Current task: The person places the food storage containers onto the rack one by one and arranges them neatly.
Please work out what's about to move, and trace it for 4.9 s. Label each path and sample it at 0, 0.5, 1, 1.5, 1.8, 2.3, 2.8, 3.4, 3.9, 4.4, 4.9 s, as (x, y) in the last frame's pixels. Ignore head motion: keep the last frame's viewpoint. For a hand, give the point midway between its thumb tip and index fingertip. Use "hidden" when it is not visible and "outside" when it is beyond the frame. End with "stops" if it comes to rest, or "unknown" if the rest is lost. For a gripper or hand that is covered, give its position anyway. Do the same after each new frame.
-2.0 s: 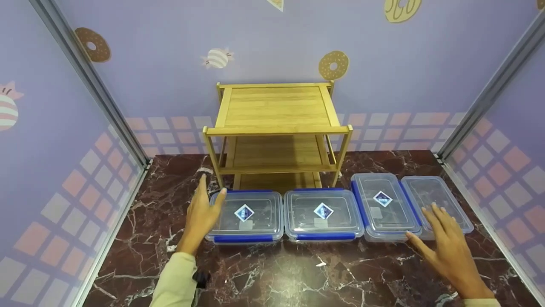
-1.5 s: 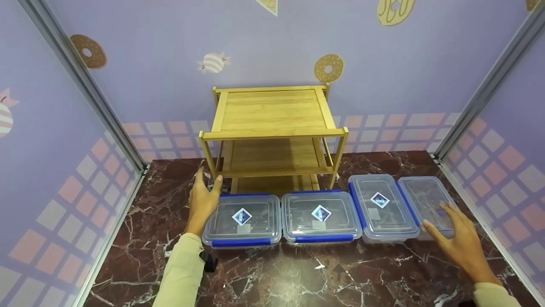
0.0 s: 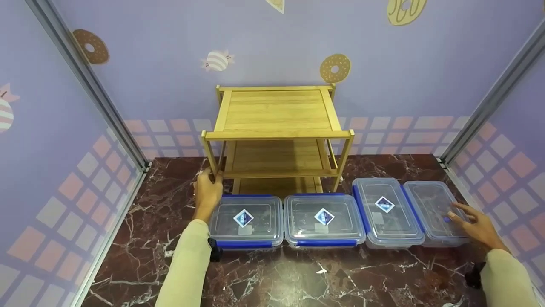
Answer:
clear container with light blue rim: (437, 212) (443, 216) (449, 219) (453, 222) (455, 222) (464, 216) (464, 210) (418, 224) (374, 230) (326, 225) (295, 194)
right hand: (447, 205) (453, 208) (459, 210) (467, 215) (471, 217) (483, 213) (484, 210) (443, 222) (398, 225) (350, 215) (322, 185)

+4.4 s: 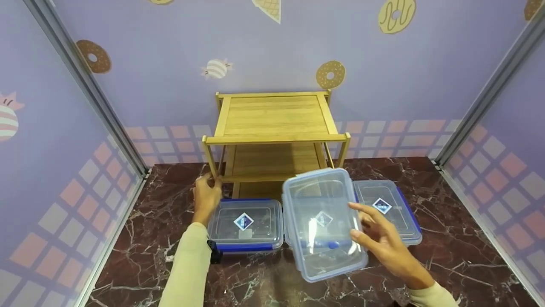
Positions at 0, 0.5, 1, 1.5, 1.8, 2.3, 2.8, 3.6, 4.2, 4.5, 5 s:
clear container with light blue rim: (325, 224) (295, 195) (271, 151) (262, 131) (258, 123) (257, 122) (254, 118) (253, 110) (250, 106) stops
right hand: (348, 215) (320, 186) (294, 145) (284, 122) (278, 115) (275, 107) (269, 106) (267, 106) (266, 103) (267, 106) (271, 133)

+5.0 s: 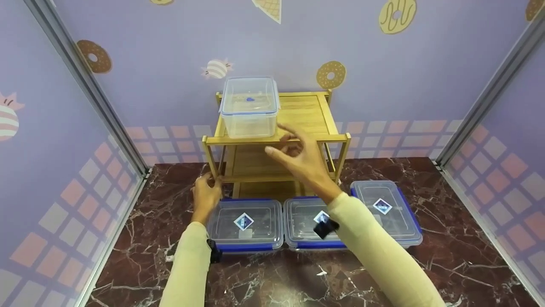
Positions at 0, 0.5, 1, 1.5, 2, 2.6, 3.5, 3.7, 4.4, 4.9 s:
clear container with blue clips and diamond label: (386, 213) (386, 213) (386, 213) (386, 213) (386, 213) (386, 213) (387, 215) (388, 215) (395, 221) (397, 224)
right hand: (271, 134) (299, 174) (342, 193) (375, 199) (397, 200) (402, 201) (396, 204) (397, 206) (405, 212) (409, 216)

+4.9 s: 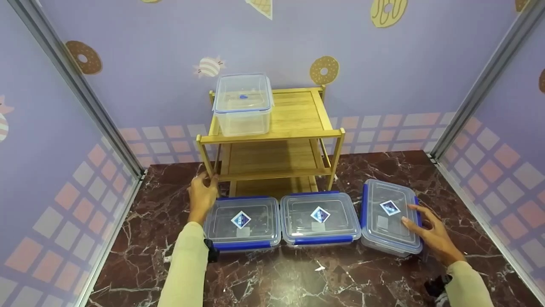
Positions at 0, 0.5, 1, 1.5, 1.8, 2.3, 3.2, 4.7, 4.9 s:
clear container with blue clips and diamond label: (392, 217) (398, 219) (400, 217) (396, 216) (390, 211) (375, 198) (336, 146) (314, 113) (313, 112)
right hand: (404, 209) (413, 212) (416, 213) (414, 212) (409, 207) (397, 193) (355, 140) (331, 100) (328, 98)

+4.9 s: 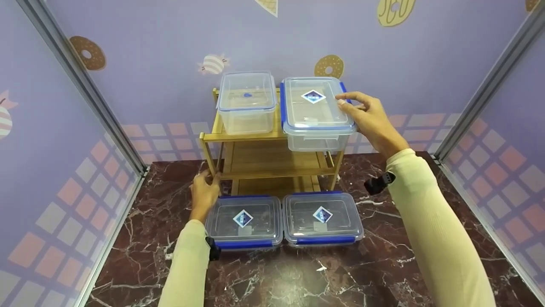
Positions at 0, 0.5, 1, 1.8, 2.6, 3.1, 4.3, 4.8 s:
clear container with blue clips and diamond label: (317, 111) (315, 108) (314, 102) stops
clear container with blue clips and diamond label: (324, 219) (324, 219) (324, 219) (324, 219) (324, 219) (324, 219) (326, 226) (328, 232)
right hand: (333, 97) (327, 108) (328, 104) (342, 107) (338, 179) (336, 189) (339, 204) (344, 210)

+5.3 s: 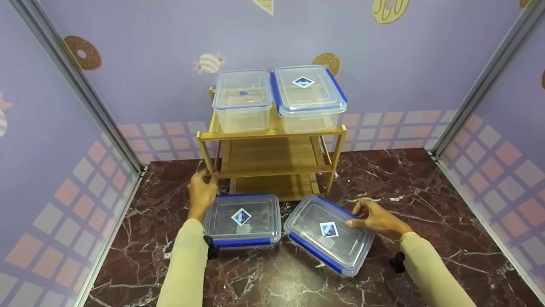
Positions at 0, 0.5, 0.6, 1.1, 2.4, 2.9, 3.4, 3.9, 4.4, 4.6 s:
clear container with blue clips and diamond label: (329, 235) (330, 238) (330, 238) (325, 238) (321, 236) (320, 230) (297, 213) (270, 191) (259, 180) (258, 177)
right hand: (348, 216) (346, 220) (345, 220) (338, 221) (335, 223) (335, 217) (316, 199) (287, 177) (276, 166) (274, 162)

